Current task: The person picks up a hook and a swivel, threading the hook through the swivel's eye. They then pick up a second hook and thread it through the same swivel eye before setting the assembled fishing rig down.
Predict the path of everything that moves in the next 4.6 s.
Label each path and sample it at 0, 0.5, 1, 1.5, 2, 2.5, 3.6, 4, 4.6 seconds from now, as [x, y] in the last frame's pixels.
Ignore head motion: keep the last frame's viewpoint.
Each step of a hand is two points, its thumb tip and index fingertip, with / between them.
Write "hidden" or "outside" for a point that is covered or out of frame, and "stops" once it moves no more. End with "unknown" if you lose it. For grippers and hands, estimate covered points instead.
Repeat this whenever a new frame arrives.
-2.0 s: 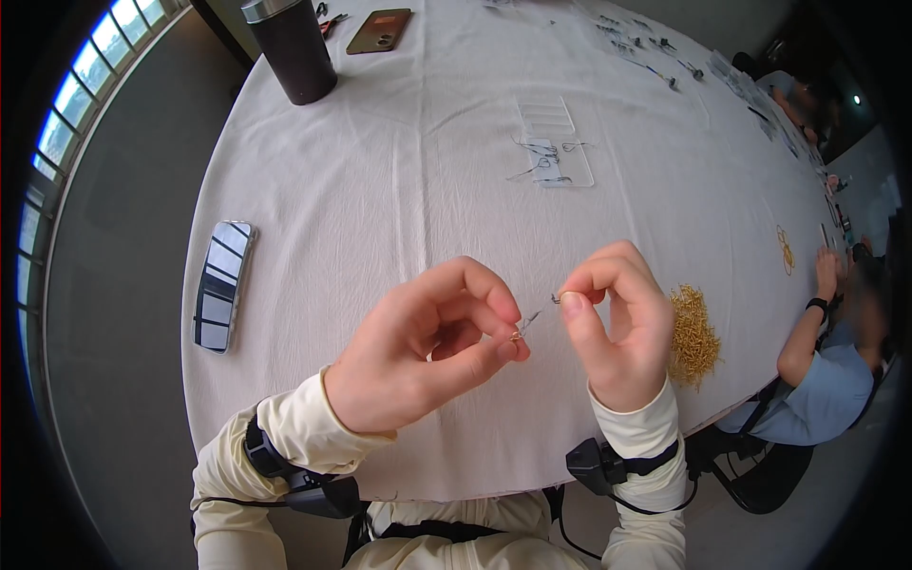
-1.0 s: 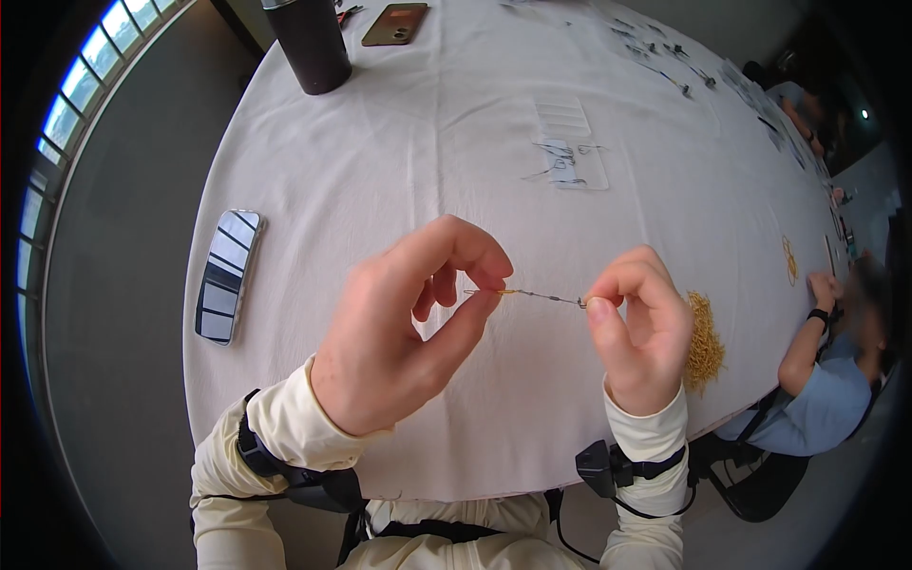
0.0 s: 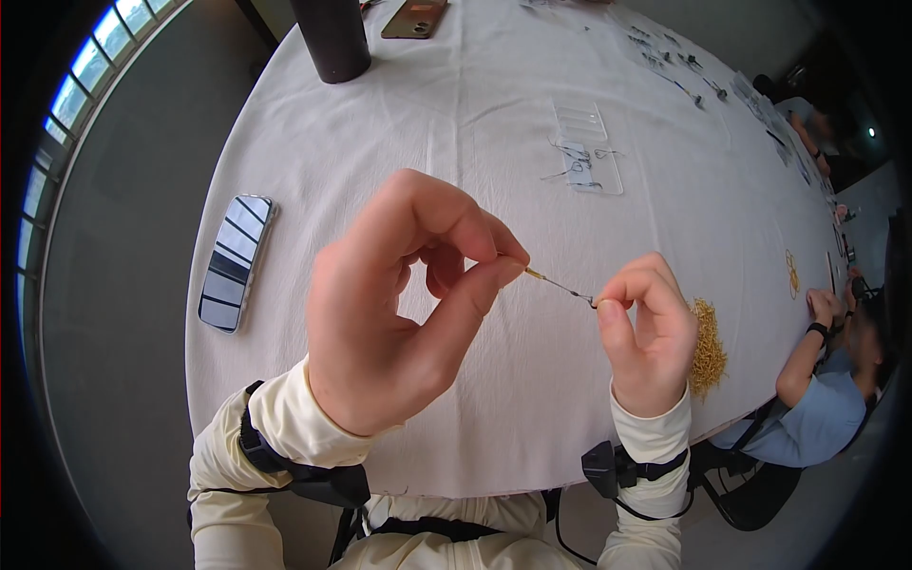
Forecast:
dark fishing hook with cord: [590, 301] [516, 308] [526, 334] [540, 317] [531, 340] hidden [561, 371] [701, 352] [770, 334]
gold snap swivel: [534, 274] [539, 294] [552, 310] [549, 309] [537, 319] [539, 317] [585, 322] [597, 296] [780, 327]
left hand: [494, 273]/[472, 252] [504, 280]/[482, 238] [522, 299]/[508, 261] [518, 299]/[504, 253] [520, 302]/[492, 266] [519, 300]/[500, 267] [569, 355]/[562, 341] [566, 358]/[565, 350] [524, 313]/[527, 297]
right hand: [601, 301]/[607, 304] [586, 296]/[588, 282] [539, 324]/[557, 315] [547, 328]/[558, 319] [540, 333]/[551, 337] [562, 330]/[565, 286] [594, 326]/[593, 318] [592, 323]/[586, 321] [786, 319]/[788, 319]

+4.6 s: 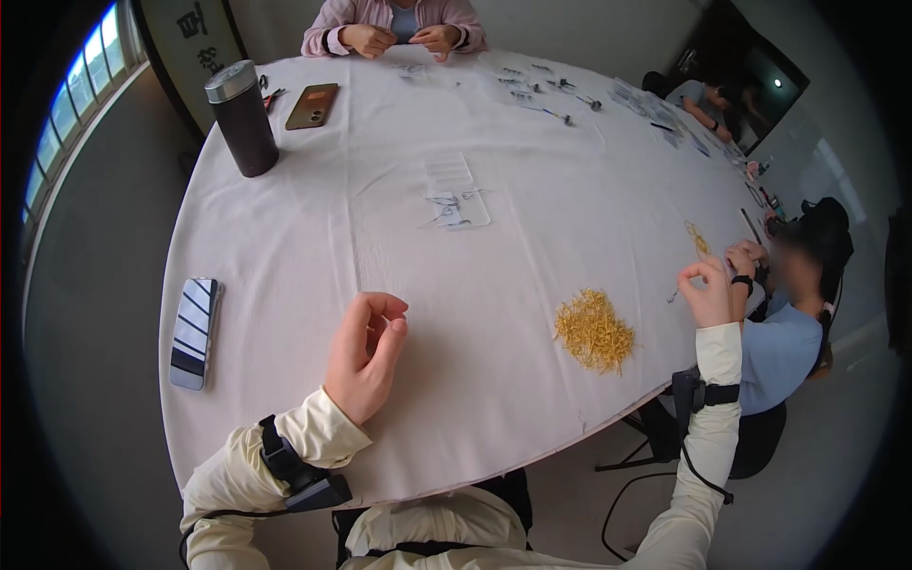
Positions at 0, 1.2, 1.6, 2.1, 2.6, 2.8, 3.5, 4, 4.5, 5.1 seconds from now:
gold snap swivel: hidden hidden [591, 303] [480, 320] [403, 301] [399, 300] [386, 297] [376, 295] [378, 294] [384, 292]
dark fishing hook with cord: hidden hidden hidden hidden hidden hidden hidden [433, 327] [416, 319] [398, 312]
left hand: [400, 324]/[401, 313] [400, 330]/[401, 324] [400, 335]/[402, 326] [422, 353]/[431, 336] [384, 308]/[394, 303] [372, 296]/[380, 295] [376, 296]/[385, 298] [378, 301]/[385, 300] [378, 299]/[386, 297] [377, 298]/[392, 295]
right hand: [682, 277]/[684, 276] [591, 296]/[595, 295] [595, 294]/[597, 295] [496, 298]/[494, 299] [412, 283]/[413, 292] [392, 298]/[397, 305] [496, 196]/[496, 190] [453, 320]/[450, 302] [429, 321]/[428, 318] [411, 304]/[408, 299]

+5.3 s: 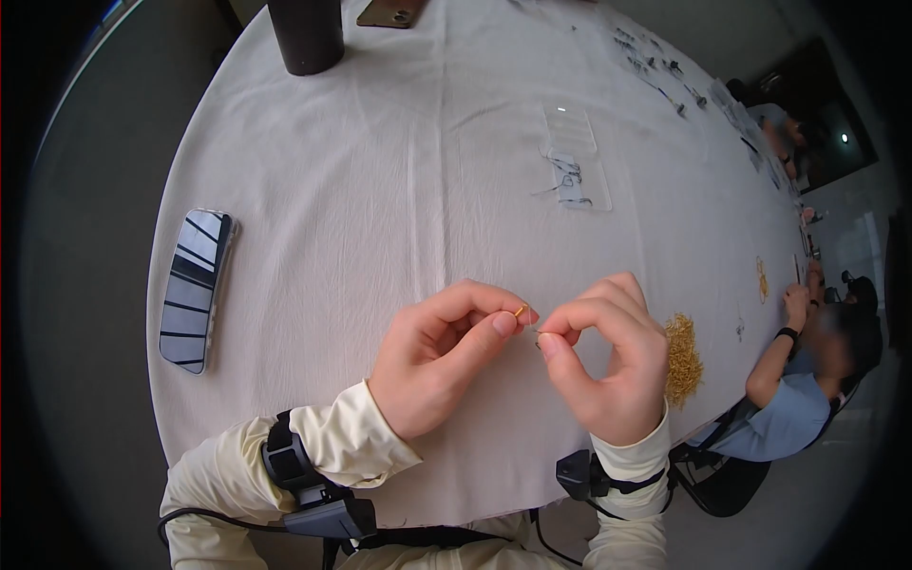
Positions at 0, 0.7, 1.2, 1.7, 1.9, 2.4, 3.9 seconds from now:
gold snap swivel: [520, 311] [527, 321] [534, 332] [516, 325] [508, 321] [489, 313] [494, 319]
dark fishing hook with cord: [539, 341] [538, 336] [541, 332] [529, 340] [525, 343] [495, 323] [499, 325]
left hand: [509, 318]/[528, 316] [515, 333]/[528, 324] [521, 344]/[528, 334] [521, 332]/[517, 324] [514, 321]/[512, 323] [481, 276]/[492, 291] [481, 279]/[497, 291]
right hand: [553, 335]/[557, 335] [553, 330]/[559, 332] [550, 330]/[556, 328] [537, 331]/[542, 329] [537, 330]/[532, 325] [526, 329]/[524, 312] [506, 330]/[516, 320]

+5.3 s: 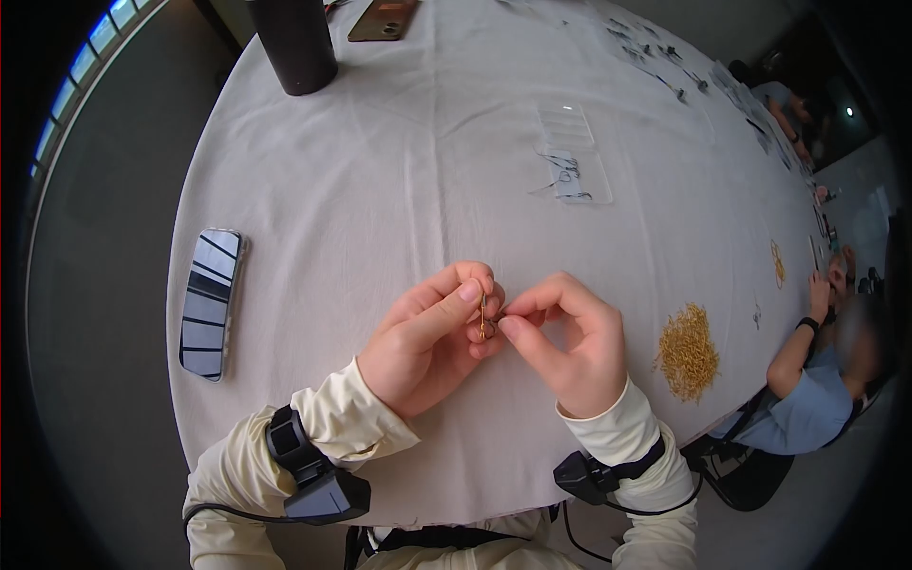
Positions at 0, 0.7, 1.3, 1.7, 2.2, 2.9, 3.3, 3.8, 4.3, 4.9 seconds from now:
gold snap swivel: [483, 318] [482, 309] [489, 315] hidden hidden [510, 314] [529, 313] [554, 313] [549, 318] [554, 322]
dark fishing hook with cord: [499, 318] [490, 325] [515, 315] [529, 315] [529, 316] [538, 298] [544, 303] [559, 307] [557, 311] [564, 314]
left hand: [473, 279]/[487, 290] [468, 271]/[483, 281] [475, 278]/[491, 285] [499, 326]/[503, 315] [504, 324]/[504, 312] [499, 302]/[503, 296] [507, 311]/[513, 298] [504, 319]/[506, 291] [515, 320]/[515, 311] [498, 314]/[489, 302]
right hand: [506, 325]/[518, 315] [512, 334]/[517, 326] [533, 321]/[541, 319] [543, 319]/[549, 313] [539, 318]/[544, 311] [554, 292]/[546, 290] [555, 295]/[538, 304] [568, 304]/[561, 305] [565, 309]/[555, 310] [570, 312]/[566, 311]

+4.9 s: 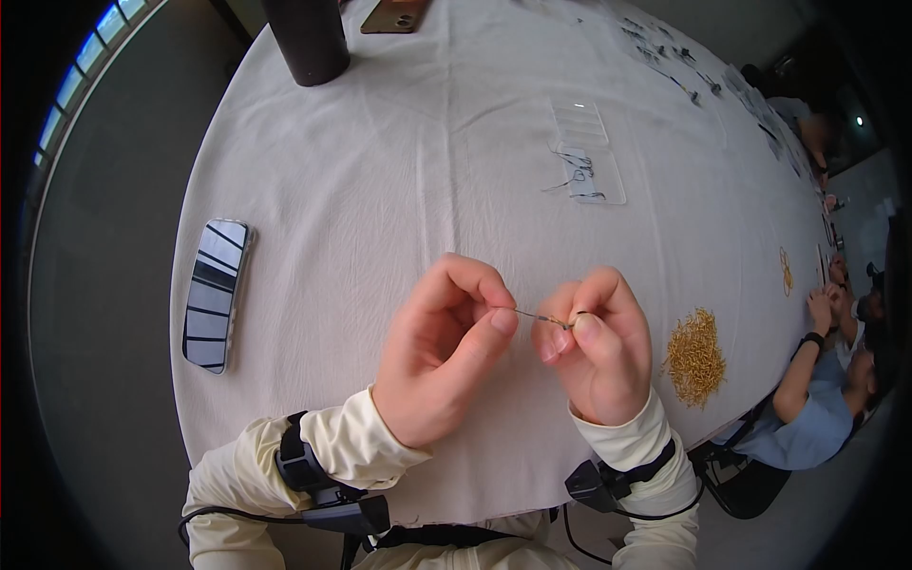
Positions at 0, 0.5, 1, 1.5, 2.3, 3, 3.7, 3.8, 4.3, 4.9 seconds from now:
gold snap swivel: [564, 326] [575, 325] [572, 334] [576, 334] [590, 368] [597, 353] [563, 342] [559, 341] [537, 334] [530, 332]
dark fishing hook with cord: [574, 319] [589, 324] [588, 331] [596, 331] [606, 368] [611, 354] hidden hidden hidden hidden
left hand: [509, 316]/[501, 304] [531, 333]/[538, 328] [523, 327]/[529, 324] [531, 335]/[535, 327] [523, 356]/[526, 355] [531, 325]/[538, 328] [527, 311]/[523, 317] [530, 317]/[525, 321] [530, 326]/[524, 324] [530, 331]/[526, 328]
right hand: [581, 317]/[577, 315] [593, 320]/[593, 317] [587, 331]/[592, 324] [598, 330]/[600, 322] [588, 369]/[616, 356] [595, 355]/[619, 343] [564, 325]/[571, 309] [558, 334]/[565, 318] [547, 338]/[556, 330] [549, 336]/[554, 331]

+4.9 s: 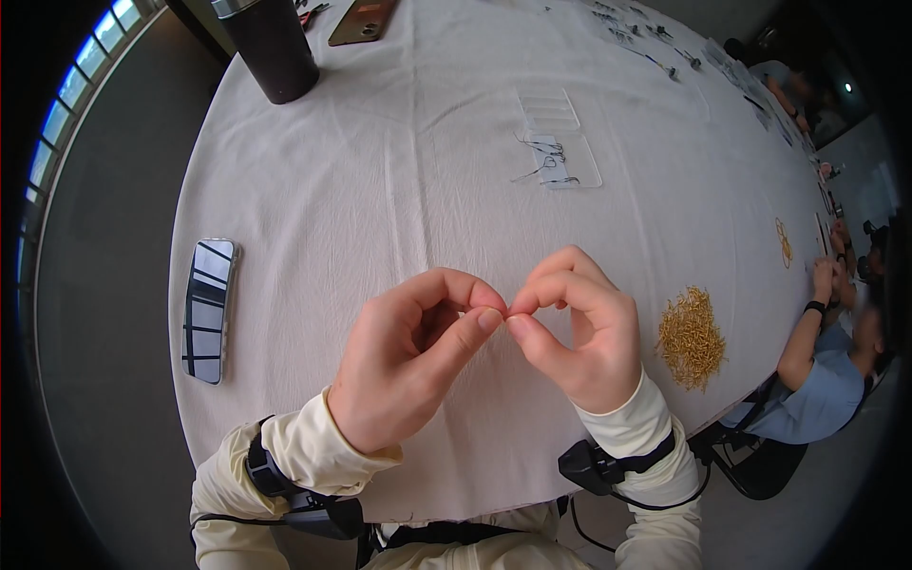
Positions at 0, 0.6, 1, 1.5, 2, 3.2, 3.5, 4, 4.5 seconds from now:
dark fishing hook with cord: hidden [487, 312] [485, 316] [484, 305] [482, 304] [480, 285] [476, 288] [474, 279] hidden
left hand: [492, 316]/[490, 315] [430, 282]/[448, 257] [441, 279]/[441, 270] [448, 287]/[452, 271] [452, 287]/[452, 279] [461, 300]/[453, 285] [460, 290]/[451, 280] [467, 296]/[457, 280] [457, 282]/[458, 280]
right hand: [518, 321]/[520, 316] [520, 311]/[518, 300] [489, 287]/[494, 277] [482, 274]/[482, 270] [481, 277]/[485, 275] stops

